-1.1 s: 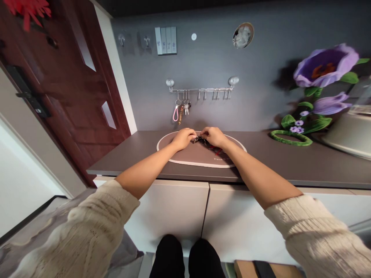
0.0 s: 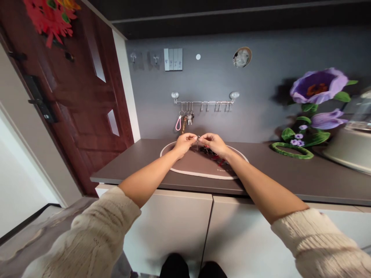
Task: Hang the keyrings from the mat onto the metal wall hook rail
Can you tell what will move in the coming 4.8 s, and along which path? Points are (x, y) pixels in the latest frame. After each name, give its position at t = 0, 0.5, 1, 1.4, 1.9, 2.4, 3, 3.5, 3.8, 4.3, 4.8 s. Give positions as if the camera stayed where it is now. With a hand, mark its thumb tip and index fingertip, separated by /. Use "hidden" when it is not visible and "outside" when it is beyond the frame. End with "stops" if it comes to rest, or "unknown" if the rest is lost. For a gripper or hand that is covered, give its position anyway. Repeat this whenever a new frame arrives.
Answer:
single silver key on ring: (198, 142) (202, 136) (201, 117) stops
left hand: (198, 137)/(197, 138) (197, 136)/(197, 137) (194, 137)/(195, 139) (195, 138)/(196, 139) (195, 138)/(196, 139) (195, 138)/(195, 140) (200, 142)/(202, 142) (202, 149)/(204, 149) (201, 150)/(202, 152) (200, 144)/(201, 145) (202, 139)/(202, 140)
right hand: (199, 139)/(200, 141) (204, 133)/(205, 134) (203, 114)/(203, 114) (206, 111)/(205, 110) (205, 113)/(204, 113) (206, 117)/(206, 116) (213, 125)/(211, 125) (212, 141)/(210, 138) (212, 143)/(207, 140) (208, 144)/(206, 143) (205, 141)/(204, 141)

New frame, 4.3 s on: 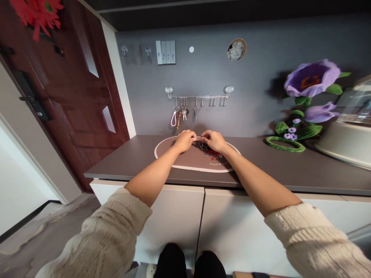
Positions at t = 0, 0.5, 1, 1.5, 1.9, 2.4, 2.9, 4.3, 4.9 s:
small black-headed keys on ring: (199, 141) (198, 138) (198, 136) (201, 133) (203, 114) stops
left hand: (194, 139)/(196, 141) (196, 134)/(196, 135) (199, 132)/(197, 133) (197, 131)/(197, 133) (196, 133)/(198, 134) (197, 134)/(199, 136) (197, 134)/(198, 136) (202, 142)/(200, 144) (196, 143)/(200, 142)
right hand: (203, 139)/(200, 138) (199, 136)/(198, 136) (200, 133)/(201, 134) (203, 128)/(205, 130) (205, 110)/(206, 112) (206, 106)/(205, 106) (205, 109)/(204, 110) (208, 134)/(208, 134) (208, 135)/(206, 135)

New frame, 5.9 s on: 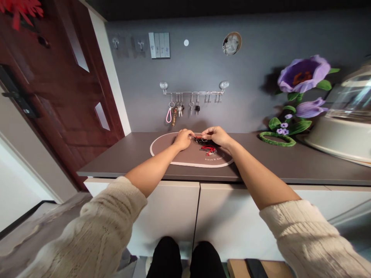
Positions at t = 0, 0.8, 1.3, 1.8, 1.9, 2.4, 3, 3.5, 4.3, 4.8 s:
black keys with brown leather fob: (204, 139) (206, 136) (203, 136) (199, 135) (200, 134) (202, 132) (206, 121) (209, 110) (205, 113) (206, 115)
left hand: (190, 137)/(194, 137) (202, 132)/(202, 132) (199, 130)/(200, 132) (197, 128)/(198, 130) stops
right hand: (201, 137)/(202, 135) (204, 125)/(206, 124) (202, 126)/(203, 125) (201, 128)/(202, 128) (202, 128)/(203, 128) (205, 124)/(206, 125) (210, 114)/(211, 116) (213, 102)/(213, 102) (211, 102)/(212, 102) (209, 106)/(209, 106)

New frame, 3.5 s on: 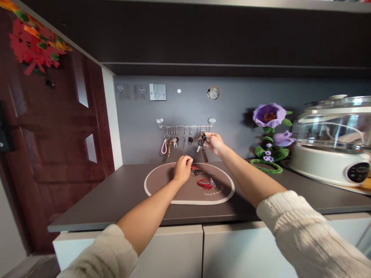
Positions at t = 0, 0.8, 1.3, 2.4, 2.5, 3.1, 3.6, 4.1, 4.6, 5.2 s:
keys with red cord loop: (206, 184) (206, 184) (206, 184) (206, 184) (205, 185) (203, 180) (203, 173) (203, 169) (199, 171) (200, 171)
left hand: (191, 160)/(193, 162) (190, 159)/(191, 161) (189, 159)/(191, 161) (194, 168)/(194, 170) (195, 169)/(195, 171) (197, 170)/(197, 172) (200, 172)/(202, 172) (199, 171)/(200, 172) (194, 163)/(195, 164) (197, 164)/(197, 164)
right hand: (203, 135)/(204, 135) (201, 134)/(202, 134) (199, 137)/(200, 138) (204, 176)/(204, 176) (204, 179)/(204, 181) (202, 172)/(204, 174) (203, 164)/(204, 165) (205, 161)/(205, 161) (204, 160)/(204, 164) (202, 165)/(202, 165)

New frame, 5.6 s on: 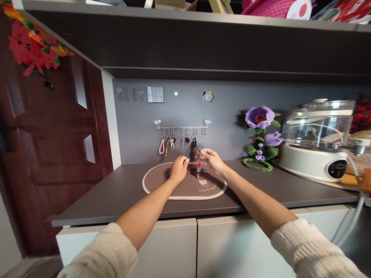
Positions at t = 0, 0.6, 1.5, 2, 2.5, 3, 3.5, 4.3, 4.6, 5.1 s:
keys with red cord loop: (199, 162) (200, 143) (200, 143) (197, 145) stops
keyring with black fob and dangling keys: (192, 171) (192, 171) (192, 171) (192, 171) (192, 171) (190, 169) (189, 168) (188, 166) (190, 164) (196, 159)
left hand: (187, 159)/(189, 163) (185, 159)/(186, 163) (184, 159)/(185, 162) (184, 161)/(186, 162) (185, 170)/(190, 168) (188, 169)/(190, 169) (190, 163)/(189, 164) (188, 158)/(187, 158) stops
right hand: (201, 151)/(202, 153) (200, 135)/(200, 134) (200, 140)/(199, 140) (198, 143)/(200, 143) (193, 168)/(193, 168) (194, 169)/(190, 169) (193, 169)/(189, 166) (190, 160)/(191, 159) (191, 159)/(192, 159) (197, 154)/(198, 155)

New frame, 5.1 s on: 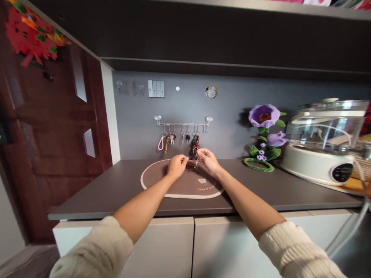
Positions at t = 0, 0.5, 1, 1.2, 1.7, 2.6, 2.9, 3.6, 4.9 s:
keyring with black fob and dangling keys: (196, 158) (208, 144) (204, 140) (204, 141) (205, 143) (202, 140) stops
left hand: (187, 158)/(188, 161) (188, 159)/(188, 165) (188, 159)/(188, 165) (188, 159)/(188, 164) (186, 158)/(186, 163) (181, 161)/(182, 160) (183, 164)/(183, 163) (184, 165)/(185, 166) (183, 155)/(185, 155)
right hand: (197, 152)/(198, 153) (207, 136)/(208, 138) (204, 133)/(205, 134) (204, 134)/(205, 136) (205, 137)/(206, 139) (194, 158)/(194, 158) (193, 166)/(192, 166) (193, 167)/(191, 166) (187, 157)/(188, 157)

